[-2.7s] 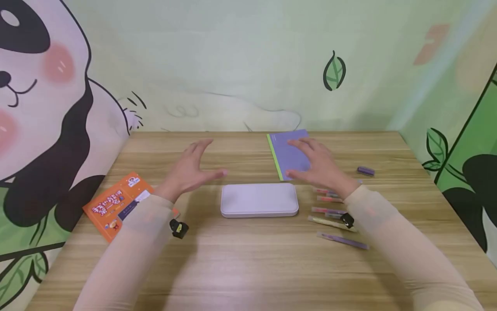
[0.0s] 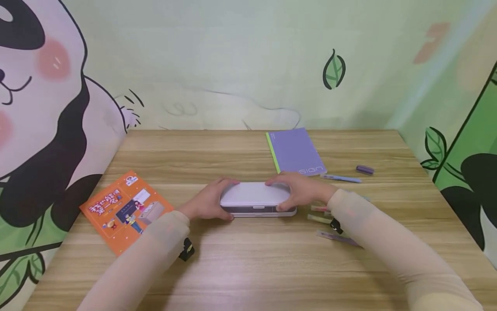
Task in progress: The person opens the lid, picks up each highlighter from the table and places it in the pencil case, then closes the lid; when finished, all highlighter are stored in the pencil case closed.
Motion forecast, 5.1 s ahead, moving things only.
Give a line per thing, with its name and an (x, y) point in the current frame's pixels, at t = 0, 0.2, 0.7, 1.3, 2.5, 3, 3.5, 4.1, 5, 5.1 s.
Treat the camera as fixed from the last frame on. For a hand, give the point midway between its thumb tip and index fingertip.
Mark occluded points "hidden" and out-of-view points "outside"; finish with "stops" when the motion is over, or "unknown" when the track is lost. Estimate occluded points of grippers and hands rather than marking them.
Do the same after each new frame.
white hinged pencil case: (258, 199) (258, 199) (259, 194) (258, 187) stops
blue highlighter: (342, 179) (342, 179) (342, 179) (342, 179) hidden hidden (335, 177) (337, 178) (316, 168) (313, 167)
left hand: (235, 196) (233, 195) (230, 189) stops
right hand: (267, 193) (269, 190) (277, 170) (279, 161) (291, 163) (303, 168) (320, 177) (327, 179) (310, 169) (306, 169)

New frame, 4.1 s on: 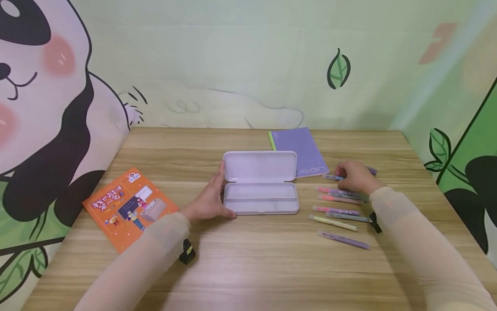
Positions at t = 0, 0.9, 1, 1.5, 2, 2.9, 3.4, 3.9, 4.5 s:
blue highlighter: (340, 178) (319, 167) (316, 167) (291, 174) (262, 185) (258, 196) stops
right hand: (330, 179) (313, 169) (309, 168) (282, 174) (258, 184) (258, 184) (284, 181) (307, 180) (310, 186)

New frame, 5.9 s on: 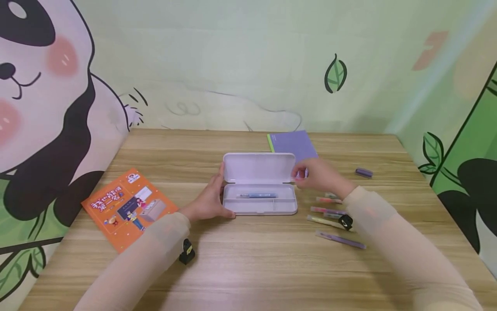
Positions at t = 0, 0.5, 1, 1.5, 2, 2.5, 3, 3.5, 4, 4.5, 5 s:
pink highlighter: (303, 175) (274, 174) (255, 181) (250, 186) (258, 189) stops
gray-green highlighter: (334, 196) (334, 196) (334, 196) (334, 196) (334, 196) (334, 196) (334, 196) (334, 196) (343, 196) (341, 193) (324, 186)
right hand: (290, 179) (263, 175) (246, 181) (242, 186) (253, 182) (278, 179) (302, 182) (319, 189) (330, 193) (326, 192) (312, 185)

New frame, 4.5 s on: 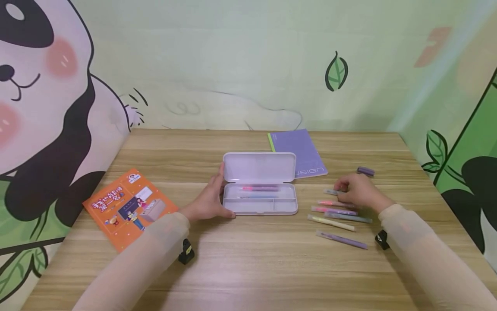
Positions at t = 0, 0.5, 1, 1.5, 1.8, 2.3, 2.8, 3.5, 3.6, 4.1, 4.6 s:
gray-green highlighter: (340, 194) (324, 186) (302, 179) (276, 178) (265, 182) (254, 193) (259, 193) stops
orange highlighter: (336, 203) (327, 195) (334, 188) (339, 183) (339, 183) (339, 183) (339, 183) (339, 183) (339, 183) (335, 181) (332, 180)
right hand: (328, 191) (313, 184) (292, 177) (269, 176) (258, 180) (249, 187) (254, 185) (283, 181) (288, 181) (304, 181) (319, 179)

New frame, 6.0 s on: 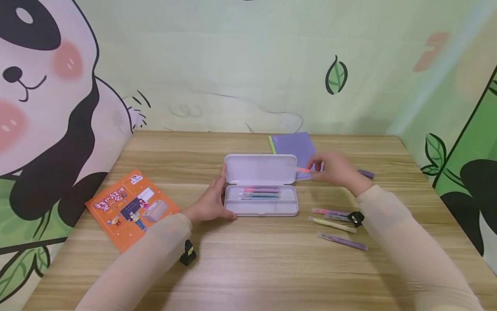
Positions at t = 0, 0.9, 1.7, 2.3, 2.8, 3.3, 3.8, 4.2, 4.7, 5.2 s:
orange highlighter: (314, 171) (261, 186) (258, 196) stops
pink highlighter: (332, 213) (332, 213) (332, 213) (332, 213) (332, 213) (332, 213) (325, 209) (324, 201) (308, 184) (279, 180)
right hand: (303, 172) (255, 183) (257, 185) (279, 182) (296, 184) (307, 201) (309, 205) (306, 196) (293, 183) (265, 179)

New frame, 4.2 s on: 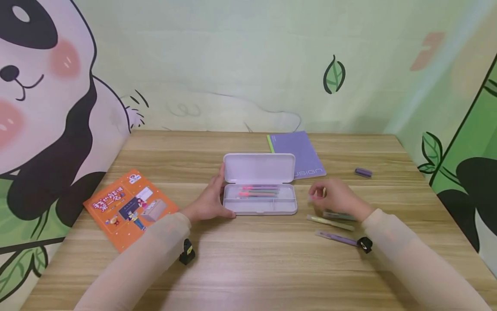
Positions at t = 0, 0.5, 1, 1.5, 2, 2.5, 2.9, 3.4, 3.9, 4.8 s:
pink highlighter: (321, 199) (305, 181) (277, 178) (247, 193) (240, 202) (252, 209) stops
right hand: (304, 195) (291, 182) (263, 178) (237, 191) (231, 198) (246, 192) (265, 186) (295, 189) (317, 203) (325, 210)

